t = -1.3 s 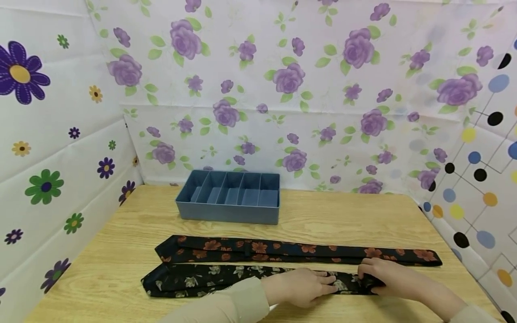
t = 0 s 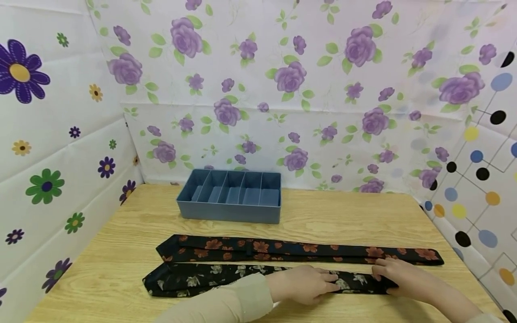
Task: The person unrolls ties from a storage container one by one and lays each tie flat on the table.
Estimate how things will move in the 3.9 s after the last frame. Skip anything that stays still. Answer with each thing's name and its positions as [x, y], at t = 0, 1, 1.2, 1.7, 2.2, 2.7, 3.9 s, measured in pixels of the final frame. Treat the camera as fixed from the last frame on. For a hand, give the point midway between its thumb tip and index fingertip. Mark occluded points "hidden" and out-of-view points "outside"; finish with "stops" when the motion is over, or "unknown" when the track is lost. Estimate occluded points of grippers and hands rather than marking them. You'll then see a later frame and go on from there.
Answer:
right hand: [377, 285] [383, 288] [385, 289] [389, 287] [394, 290] [401, 290] [414, 282]

